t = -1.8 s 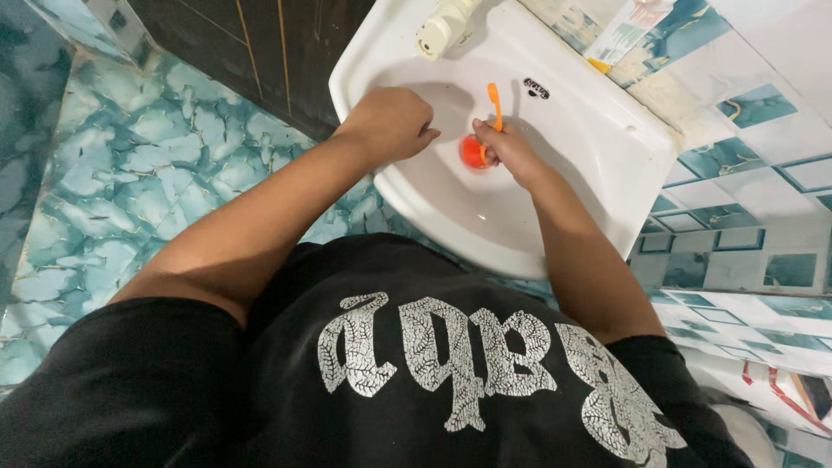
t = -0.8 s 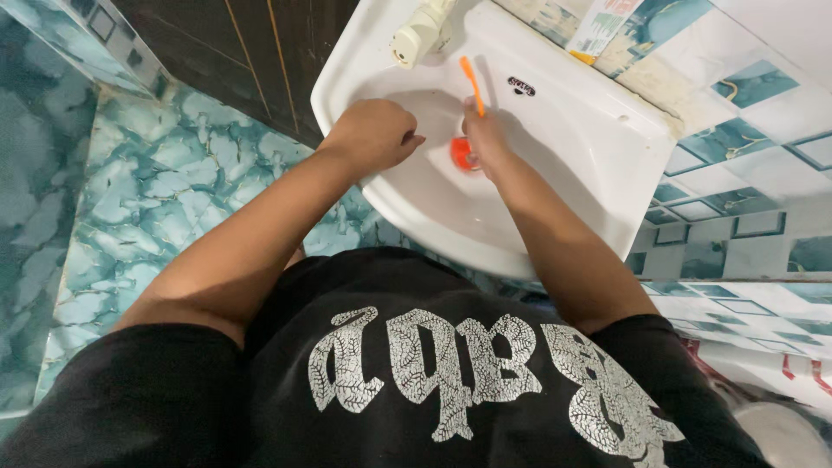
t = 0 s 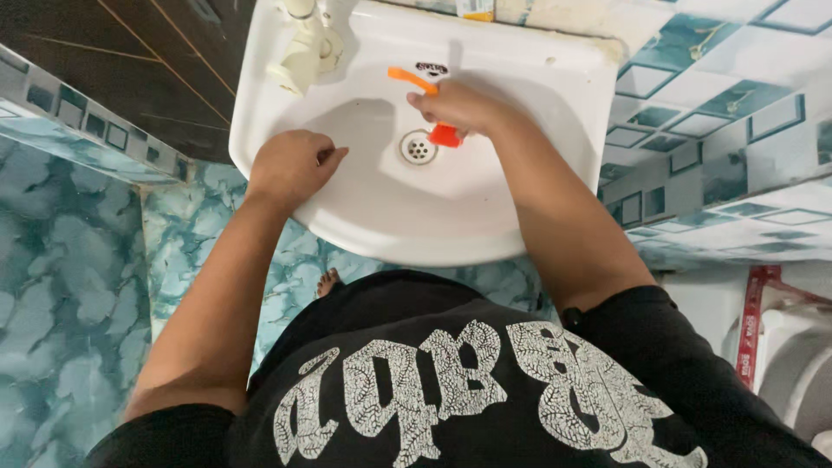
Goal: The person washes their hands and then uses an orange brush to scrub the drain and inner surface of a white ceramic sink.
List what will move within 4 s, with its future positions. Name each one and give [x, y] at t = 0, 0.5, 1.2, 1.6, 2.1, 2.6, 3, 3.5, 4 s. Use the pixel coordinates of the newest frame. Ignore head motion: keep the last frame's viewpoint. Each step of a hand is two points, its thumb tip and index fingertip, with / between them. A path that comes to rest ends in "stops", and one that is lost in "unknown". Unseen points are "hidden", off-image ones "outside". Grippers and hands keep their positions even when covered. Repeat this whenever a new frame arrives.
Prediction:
orange scrub brush: [432, 101] [440, 81] [440, 83] [433, 92] [408, 103] [424, 104] [446, 113] [421, 135] [492, 88]
right hand: [410, 106]/[437, 126] [422, 46]/[438, 102] [412, 77]/[435, 106] [405, 92]/[419, 114] [387, 108]/[413, 130] [402, 102]/[411, 117] [433, 96]/[440, 118] [404, 144]/[435, 144] [466, 82]/[474, 101]

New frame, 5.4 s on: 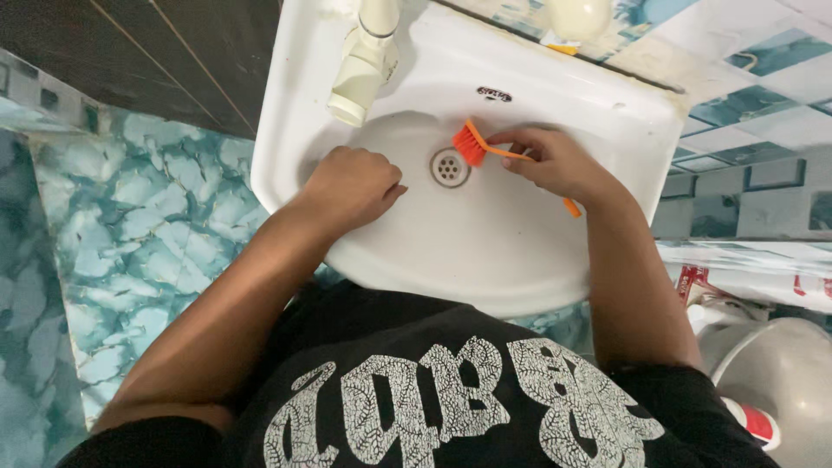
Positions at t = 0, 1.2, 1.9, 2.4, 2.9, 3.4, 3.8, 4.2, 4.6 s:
orange scrub brush: [510, 155] [587, 154] [472, 156] [475, 149] [476, 150] [482, 159] [484, 163] [486, 149] [526, 110]
left hand: [399, 191]/[379, 194] [386, 167]/[383, 154] [388, 172]/[376, 162] [391, 162]/[386, 153] [414, 153]/[421, 140] [584, 16]/outside outside outside outside
right hand: [507, 166]/[489, 144] [586, 172]/[596, 143] [497, 175]/[491, 166] [502, 171]/[497, 169] [499, 172]/[498, 171] [496, 173]/[503, 171] [499, 176]/[506, 175] [502, 172]/[506, 167] [543, 144]/[541, 122]

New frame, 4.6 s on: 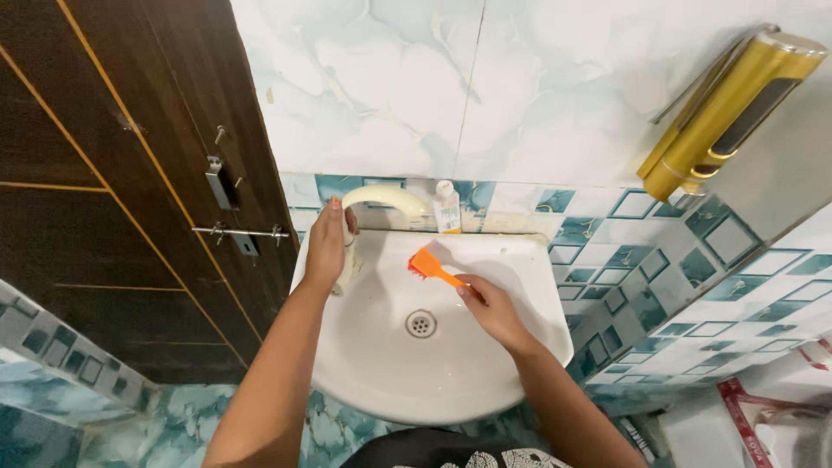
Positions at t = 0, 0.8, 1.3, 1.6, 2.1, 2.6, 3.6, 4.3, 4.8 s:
orange scrub brush: [443, 274] [482, 272] [463, 294] [457, 302] [448, 302] [417, 357] [428, 343] [438, 335] [434, 357]
left hand: [332, 198]/[352, 223] [346, 194]/[352, 212] [363, 243]/[344, 220] [362, 264]/[342, 235] [361, 264]/[342, 238] stops
right hand: [460, 290]/[456, 279] [493, 285]/[490, 273] [473, 307]/[470, 299] [470, 310]/[466, 302] [455, 311]/[452, 310] [444, 345]/[434, 341] [450, 339]/[439, 336] [458, 336]/[448, 332] [465, 343]/[454, 340]

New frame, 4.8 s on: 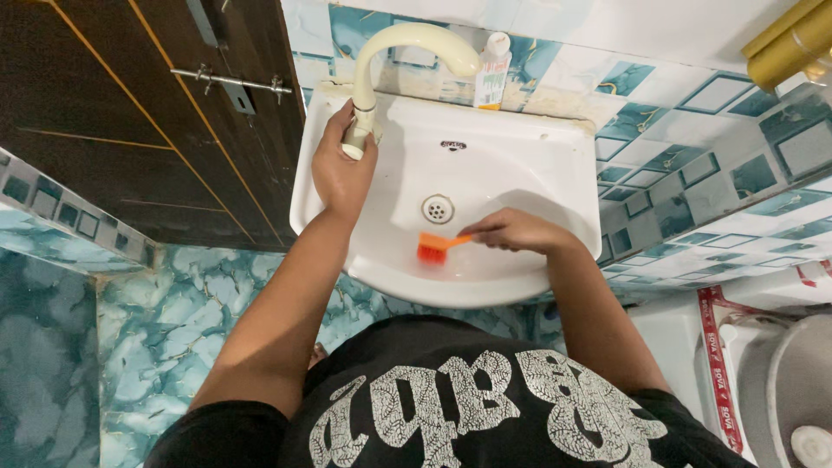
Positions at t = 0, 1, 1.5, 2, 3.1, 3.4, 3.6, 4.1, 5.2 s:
orange scrub brush: [449, 243] [437, 250] [441, 231] [470, 198] [417, 246] [413, 250] [446, 222] [466, 208] [446, 236]
right hand: [484, 232]/[472, 228] [472, 239]/[456, 230] [472, 234]/[453, 222] [473, 221]/[461, 206] [457, 246]/[433, 236] [455, 248]/[436, 239] [466, 226]/[452, 219] [470, 227]/[457, 212] [474, 240]/[457, 228]

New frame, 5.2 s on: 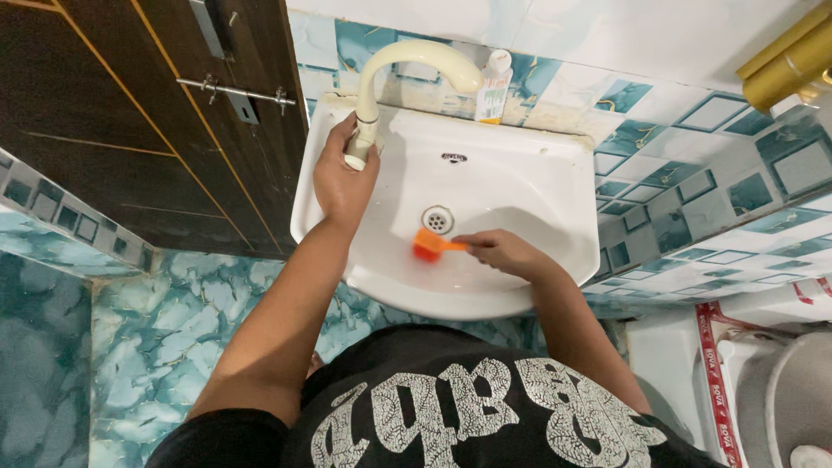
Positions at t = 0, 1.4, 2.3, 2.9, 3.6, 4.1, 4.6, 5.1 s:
orange scrub brush: [446, 246] [482, 214] [517, 255] [463, 273] [436, 264] [418, 256] [439, 236] [469, 213]
right hand: [473, 250]/[457, 238] [490, 235]/[479, 221] [531, 264]/[517, 255] [495, 278]/[478, 267] [471, 263]/[455, 251] [453, 257]/[435, 247] [459, 247]/[447, 233] [482, 231]/[469, 217]

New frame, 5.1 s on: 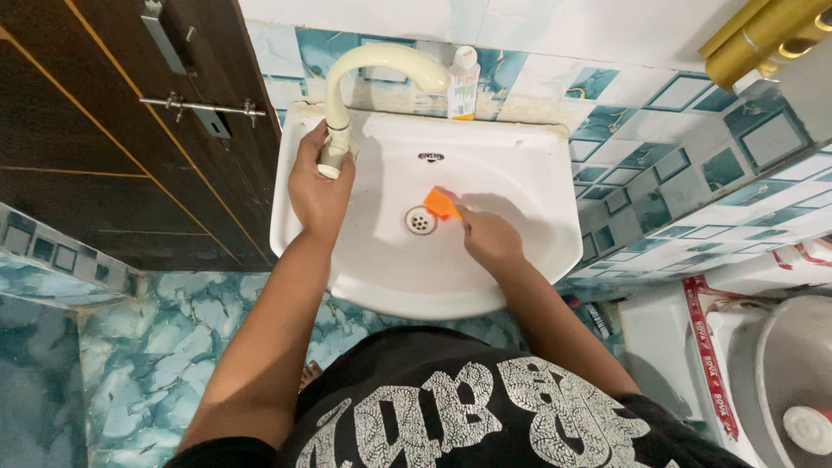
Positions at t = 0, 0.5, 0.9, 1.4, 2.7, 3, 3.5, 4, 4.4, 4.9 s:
orange scrub brush: [451, 209] [453, 207] [446, 211] [413, 204] [390, 202] [453, 130] [415, 159] [409, 187] [411, 187] [422, 199]
right hand: [465, 227]/[452, 214] [465, 227]/[453, 210] [458, 229]/[443, 213] [434, 223]/[419, 208] [415, 209]/[408, 194] [455, 168]/[458, 152] [436, 187]/[435, 178] [437, 198]/[432, 190] [438, 198]/[433, 195] [443, 206]/[437, 201]

